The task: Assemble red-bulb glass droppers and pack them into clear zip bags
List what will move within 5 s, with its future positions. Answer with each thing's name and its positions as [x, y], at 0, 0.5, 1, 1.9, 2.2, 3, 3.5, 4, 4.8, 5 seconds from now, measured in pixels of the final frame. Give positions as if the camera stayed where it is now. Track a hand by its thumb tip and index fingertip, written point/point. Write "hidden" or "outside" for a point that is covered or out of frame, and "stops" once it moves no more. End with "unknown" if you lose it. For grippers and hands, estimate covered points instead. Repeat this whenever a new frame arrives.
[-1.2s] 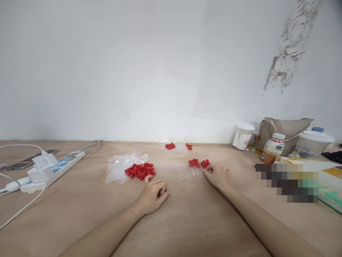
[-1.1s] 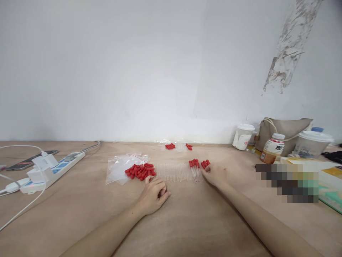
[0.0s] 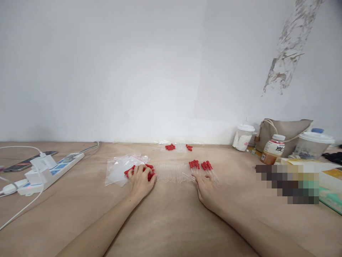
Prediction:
red rubber bulb: hidden [170, 188] [171, 194] [174, 195] [175, 195] [175, 196] [203, 160] [202, 163] stops
clear glass dropper tube: [189, 176] [188, 179] [187, 182] [182, 194] [182, 194] [180, 196] [206, 168] [204, 172] hidden hidden
left hand: [154, 174]/[152, 176] [164, 189]/[165, 188] [174, 197]/[175, 195] [174, 195]/[177, 198] [174, 196]/[176, 200] [175, 197]/[177, 199] [170, 193]/[173, 189] [171, 193]/[173, 196] stops
right hand: [199, 182]/[192, 177] [199, 184]/[192, 182] [194, 185]/[189, 184] [189, 193]/[182, 194] [189, 194]/[185, 197] [185, 196]/[184, 200] [207, 169]/[207, 176] [204, 169]/[207, 176] [204, 167]/[206, 173] [206, 171]/[206, 173]

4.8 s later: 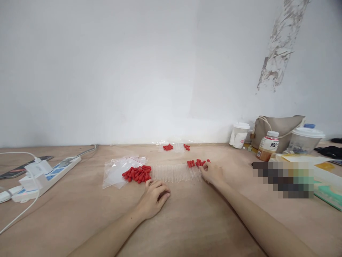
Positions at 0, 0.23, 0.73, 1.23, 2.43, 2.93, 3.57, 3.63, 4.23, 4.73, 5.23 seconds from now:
red rubber bulb: hidden hidden hidden [143, 176] [167, 191] [169, 190] [170, 195] [170, 195] [170, 196] [191, 161] [205, 162]
clear glass dropper tube: hidden hidden hidden hidden [180, 190] [179, 190] [179, 194] [179, 195] [178, 196] [197, 170] [210, 171]
left hand: [169, 193]/[170, 196] [169, 194]/[171, 195] [168, 192]/[169, 194] [149, 173]/[148, 173] [169, 193]/[170, 193] [171, 192]/[173, 195] [172, 196]/[173, 200] [172, 196]/[173, 200] [172, 197]/[174, 201] [165, 194]/[169, 181] [165, 194]/[169, 188]
right hand: [201, 166]/[203, 172] [203, 170]/[204, 172] [202, 172]/[203, 174] [205, 170]/[208, 174] [188, 189]/[184, 191] [187, 190]/[182, 193] [187, 193]/[185, 197] [186, 194]/[185, 198] [182, 195]/[182, 201] [202, 172]/[202, 178] [209, 168]/[211, 172]

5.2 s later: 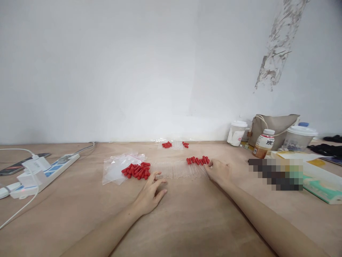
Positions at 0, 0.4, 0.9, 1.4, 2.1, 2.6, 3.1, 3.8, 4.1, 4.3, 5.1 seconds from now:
red rubber bulb: hidden hidden hidden hidden hidden [142, 173] [165, 185] [169, 187] [169, 187] [171, 191] [170, 196]
clear glass dropper tube: hidden hidden hidden hidden hidden hidden [190, 178] [182, 185] [180, 187] [180, 190] [178, 196]
left hand: [164, 190]/[168, 184] [164, 190]/[168, 184] [164, 190]/[168, 185] [164, 190]/[168, 185] [165, 189]/[167, 186] [148, 172]/[144, 174] [160, 186]/[162, 187] [170, 188]/[171, 188] [171, 188]/[172, 190] [173, 191]/[175, 195] [174, 197]/[175, 199]
right hand: [207, 164]/[209, 169] [196, 164]/[199, 166] [200, 165]/[203, 169] [202, 164]/[206, 167] [193, 163]/[195, 167] [201, 175]/[194, 169] [198, 180]/[191, 178] [189, 185]/[183, 186] [188, 187]/[181, 189] [187, 189]/[181, 191] [184, 195]/[180, 199]

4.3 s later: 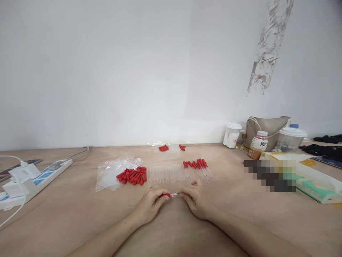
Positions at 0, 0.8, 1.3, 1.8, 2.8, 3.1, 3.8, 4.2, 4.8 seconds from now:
red rubber bulb: [167, 196] [166, 201] [166, 195] [196, 162] hidden hidden hidden hidden hidden
clear glass dropper tube: [176, 195] [175, 201] [175, 198] [200, 169] hidden hidden hidden hidden hidden
left hand: [169, 196]/[172, 200] [170, 202]/[171, 205] [164, 196]/[168, 189] [161, 200]/[165, 195] [161, 200]/[166, 196] [161, 199]/[165, 196] [161, 199]/[165, 196] [161, 199]/[165, 195] [145, 178]/[143, 178]
right hand: [183, 193]/[177, 195] [181, 200]/[176, 204] [181, 198]/[180, 202] [200, 167]/[202, 172] [185, 167]/[189, 171] [189, 164]/[192, 169] [193, 167]/[195, 170] [189, 168]/[192, 172] [193, 171]/[193, 175]

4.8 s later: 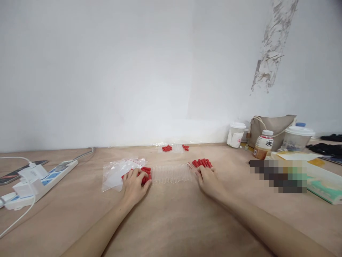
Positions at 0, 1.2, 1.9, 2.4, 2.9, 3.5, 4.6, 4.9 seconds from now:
red rubber bulb: [144, 179] [167, 197] [170, 193] [172, 198] [173, 203] [182, 176] [194, 164] hidden
clear glass dropper tube: [192, 168] [188, 183] [181, 193] [180, 197] [180, 203] [190, 183] [197, 171] hidden
left hand: [149, 179]/[147, 178] [171, 205]/[171, 193] [171, 195]/[173, 195] [174, 199]/[177, 204] [175, 204]/[177, 207] [167, 198]/[171, 184] [168, 200]/[172, 198] [168, 200]/[172, 198]
right hand: [198, 171]/[198, 175] [196, 185]/[194, 189] [188, 195]/[180, 195] [187, 196]/[180, 198] [186, 201]/[187, 209] [196, 184]/[195, 190] [195, 168]/[198, 174] [192, 169]/[194, 172]

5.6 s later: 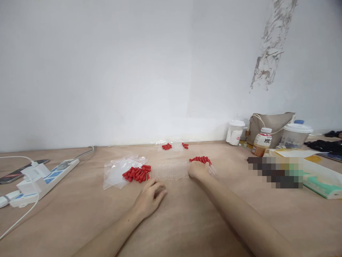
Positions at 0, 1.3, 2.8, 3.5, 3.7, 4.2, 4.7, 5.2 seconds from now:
red rubber bulb: hidden [165, 191] [172, 199] [188, 163] [194, 157] [190, 161] [188, 162] hidden
clear glass dropper tube: hidden [186, 186] [179, 198] [194, 172] [198, 166] [193, 168] [190, 169] hidden
left hand: [163, 189]/[165, 188] [167, 191]/[165, 191] [176, 201]/[176, 203] [168, 192]/[170, 183] [170, 195]/[170, 198] stops
right hand: [192, 167]/[192, 170] [193, 185]/[188, 186] [190, 199]/[183, 201] [198, 175]/[197, 179] [199, 165]/[201, 172] [192, 164]/[196, 172] [191, 166]/[193, 170] [190, 167]/[189, 170]

